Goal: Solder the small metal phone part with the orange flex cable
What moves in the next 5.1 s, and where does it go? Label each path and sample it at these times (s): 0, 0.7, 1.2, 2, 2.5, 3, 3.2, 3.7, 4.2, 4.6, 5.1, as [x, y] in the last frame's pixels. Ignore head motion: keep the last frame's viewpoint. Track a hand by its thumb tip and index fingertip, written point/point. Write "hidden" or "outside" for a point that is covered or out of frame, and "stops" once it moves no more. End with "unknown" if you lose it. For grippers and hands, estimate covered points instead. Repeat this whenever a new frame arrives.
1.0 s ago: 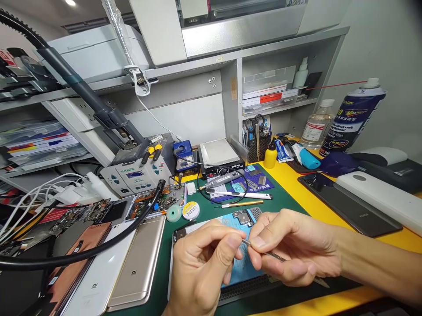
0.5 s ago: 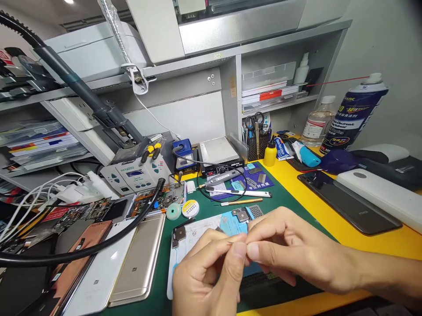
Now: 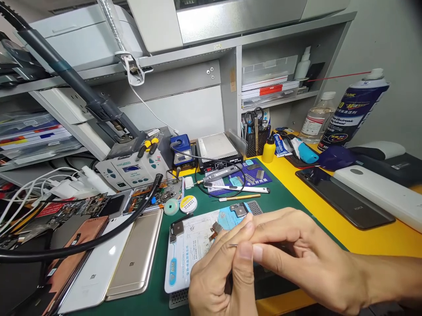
metal tweezers with perforated handle: [272, 251] [277, 245] [277, 247] [272, 243] [268, 240] [268, 238] [269, 238] [273, 238] stops
left hand: [245, 240]/[253, 220] [244, 219]/[254, 217] [245, 222]/[256, 219] [240, 221]/[247, 217] [246, 218]/[249, 217] [247, 213]/[248, 218] [243, 212]/[246, 228] [240, 214]/[245, 220] stops
right hand: [242, 249]/[247, 286] [251, 234]/[252, 248] [255, 234]/[248, 254] [248, 230]/[241, 245] [243, 226]/[257, 247] [241, 221]/[252, 236] [244, 220]/[254, 236] [245, 222]/[261, 243] [245, 222]/[263, 243] [246, 221]/[259, 240] [243, 220]/[254, 239]

